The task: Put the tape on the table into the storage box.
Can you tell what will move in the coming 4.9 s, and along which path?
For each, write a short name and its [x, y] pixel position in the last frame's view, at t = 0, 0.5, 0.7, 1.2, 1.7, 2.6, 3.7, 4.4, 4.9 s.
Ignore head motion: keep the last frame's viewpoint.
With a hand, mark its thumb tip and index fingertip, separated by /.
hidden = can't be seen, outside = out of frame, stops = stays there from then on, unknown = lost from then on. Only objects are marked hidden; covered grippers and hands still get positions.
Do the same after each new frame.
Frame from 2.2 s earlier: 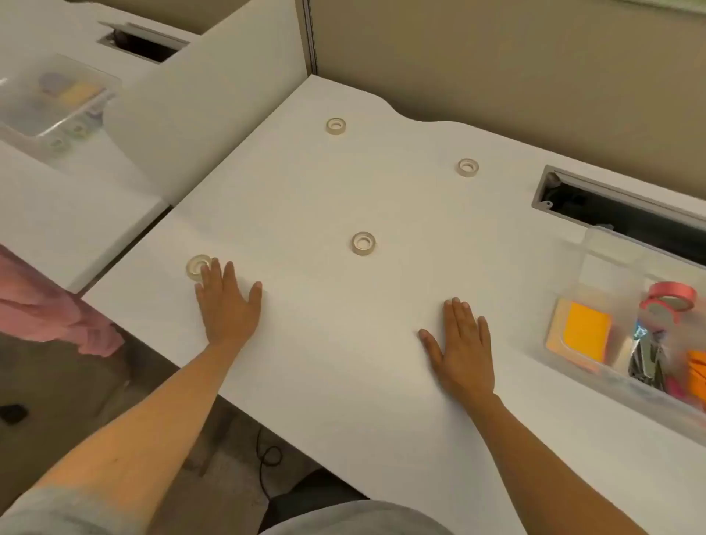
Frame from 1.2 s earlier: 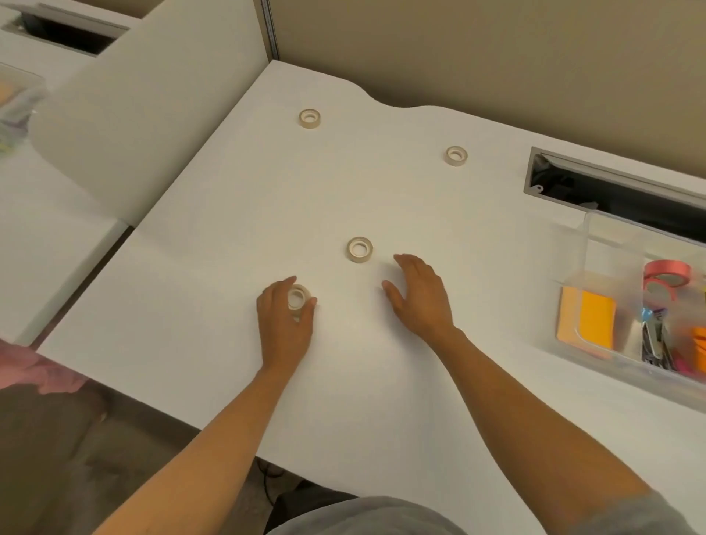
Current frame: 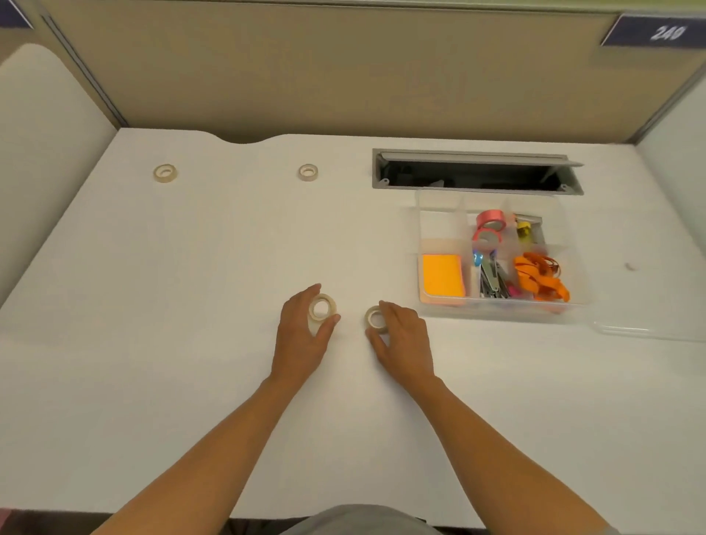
small beige tape roll: [321, 308] [409, 249] [435, 222] hidden hidden [445, 231] hidden hidden hidden
small beige tape roll: [377, 319] [377, 321] [377, 321] [377, 321] [377, 321] [378, 320] [441, 222] [439, 229] [439, 232]
left hand: [337, 316]/[320, 285] [422, 259]/[410, 231] [448, 228]/[437, 207] [460, 222]/[453, 208] [455, 234]/[449, 219] [426, 242]/[423, 231] stops
right hand: [370, 333]/[382, 307] [411, 350]/[420, 322] [412, 348]/[420, 321] [413, 348]/[418, 323] [413, 347]/[418, 322] [378, 339]/[381, 327] [447, 232]/[443, 219] [441, 221]/[438, 207] [437, 227]/[434, 222]

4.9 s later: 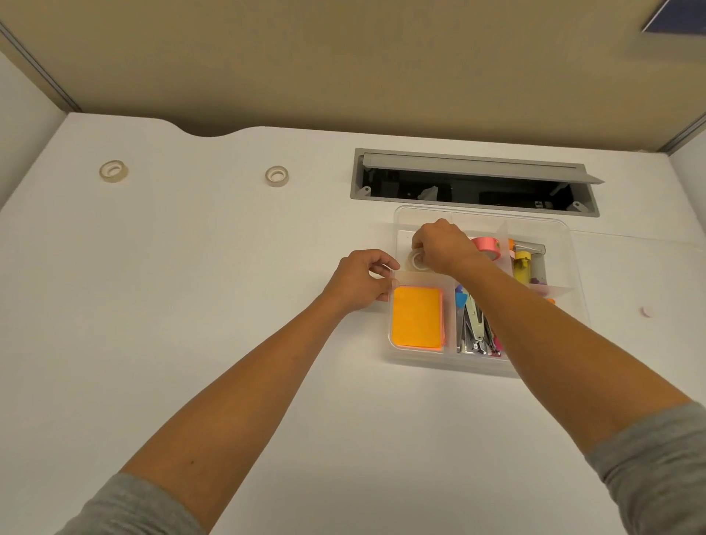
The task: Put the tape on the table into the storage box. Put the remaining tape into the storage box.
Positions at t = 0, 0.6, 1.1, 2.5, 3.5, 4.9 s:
small beige tape roll: [114, 171] [114, 171] [114, 171] [114, 171] [239, 234] hidden
small beige tape roll: [277, 175] [277, 175] [277, 175] [274, 173] [338, 248] [482, 277]
left hand: [396, 283]/[397, 267] [395, 282]/[397, 268] [396, 277]/[392, 264] [130, 174]/[79, 154] [254, 246]/[237, 227] [440, 231]/[425, 223]
right hand: [418, 255]/[416, 247] [413, 258]/[410, 250] [403, 228]/[400, 215] [255, 182]/[272, 161] [317, 250]/[336, 231] [469, 281]/[473, 281]

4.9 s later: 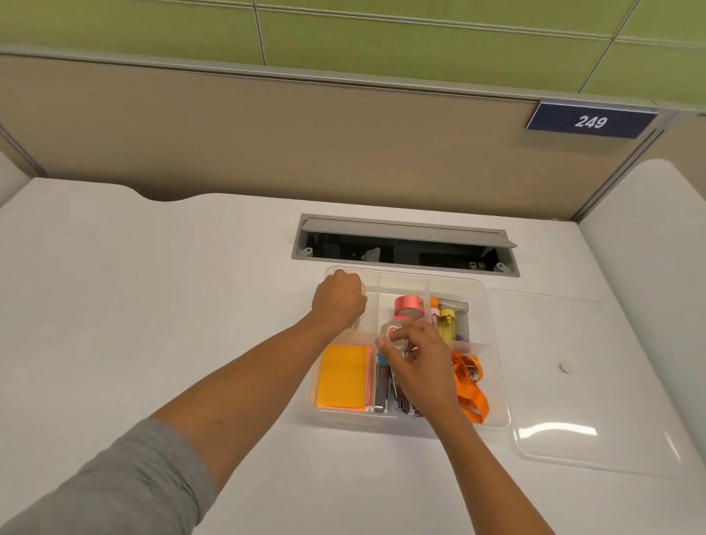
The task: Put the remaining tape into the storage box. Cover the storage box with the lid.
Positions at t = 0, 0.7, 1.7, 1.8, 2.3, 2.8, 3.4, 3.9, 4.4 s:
small beige tape roll: [394, 334] [391, 317] [346, 297] stops
left hand: [365, 290]/[354, 282] [348, 282]/[338, 269] [326, 292]/[320, 290] [326, 293]/[321, 289] [326, 293]/[323, 293] [326, 293]/[323, 296] [327, 294]/[320, 289] [325, 326]/[310, 317] [320, 366]/[311, 348]
right hand: [380, 338]/[387, 338] [383, 327]/[385, 323] [354, 308]/[351, 293] [352, 310]/[352, 295] [350, 309]/[350, 297] [345, 310]/[344, 293] [355, 298]/[349, 281] [550, 401]/[550, 398] [549, 478]/[558, 479]

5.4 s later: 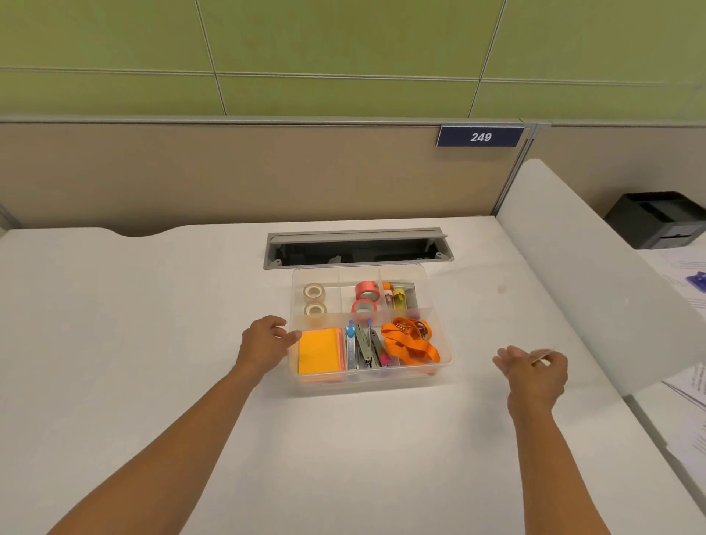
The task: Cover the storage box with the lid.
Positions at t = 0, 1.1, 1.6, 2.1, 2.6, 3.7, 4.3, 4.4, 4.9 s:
clear plastic lid: [504, 293] [355, 311] [370, 321] [369, 321] [367, 318] [368, 325] stops
left hand: [299, 331]/[285, 326] [260, 321]/[264, 322] [287, 340]/[283, 343] [296, 342]/[287, 339] [299, 333]/[289, 334] [323, 287]/[301, 268] stops
right hand: [510, 354]/[531, 354] [441, 302]/[439, 284] [438, 312]/[446, 291] [430, 306]/[430, 291] [429, 303]/[430, 292] [395, 283]/[411, 263] [394, 281]/[411, 261] [395, 278]/[415, 260] [401, 273]/[419, 260]

